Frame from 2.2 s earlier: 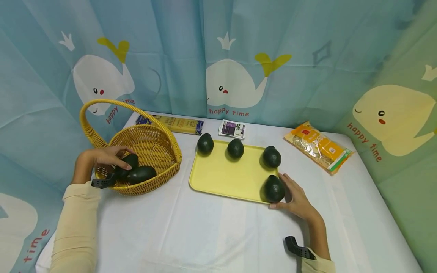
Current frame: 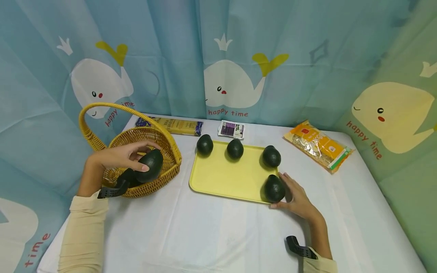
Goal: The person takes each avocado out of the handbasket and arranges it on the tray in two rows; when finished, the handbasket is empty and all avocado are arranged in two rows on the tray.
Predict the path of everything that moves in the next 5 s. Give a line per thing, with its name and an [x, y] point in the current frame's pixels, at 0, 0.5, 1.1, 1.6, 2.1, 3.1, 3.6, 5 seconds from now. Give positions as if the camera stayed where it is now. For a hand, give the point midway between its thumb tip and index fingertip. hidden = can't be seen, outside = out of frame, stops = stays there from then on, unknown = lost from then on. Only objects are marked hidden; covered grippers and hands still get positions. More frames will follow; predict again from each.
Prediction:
dark green avocado: [149, 165] [170, 177] [201, 184] [223, 178] [230, 180] [232, 182] stops
left hand: [163, 158] [186, 172] [218, 180] [236, 172] [244, 173] stops

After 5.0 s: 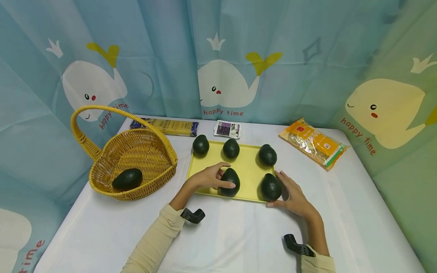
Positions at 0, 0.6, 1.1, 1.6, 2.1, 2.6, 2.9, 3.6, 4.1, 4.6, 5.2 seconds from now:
dark green avocado: [127, 180] [127, 180] [127, 180] [127, 180] [127, 180] [127, 180] [127, 180] [128, 179] [129, 179] [129, 177] [131, 170]
left hand: [240, 175] [235, 171] [224, 171] [196, 173] [161, 156] [150, 157] [147, 163] [147, 171] [145, 175] [144, 171] [147, 161]

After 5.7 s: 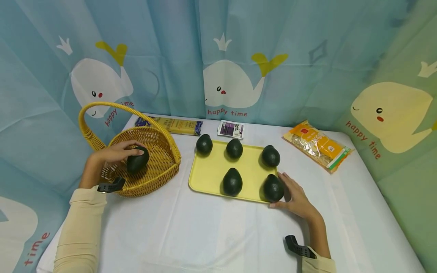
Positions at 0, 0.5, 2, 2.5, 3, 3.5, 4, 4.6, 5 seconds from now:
dark green avocado: [137, 159] [139, 157] [158, 162] [172, 166] [188, 167] [195, 170] [199, 172] stops
left hand: [152, 150] [153, 152] [169, 165] [186, 163] [204, 161] [214, 164] [216, 164] stops

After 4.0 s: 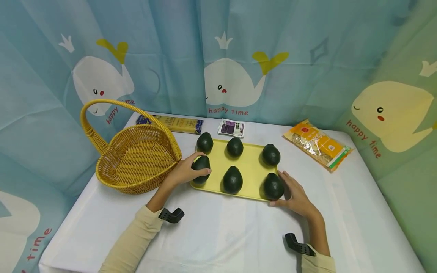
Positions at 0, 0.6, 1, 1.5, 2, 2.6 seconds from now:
left hand: [217, 162] [216, 165] [218, 163] [216, 169] [213, 173] [212, 173]

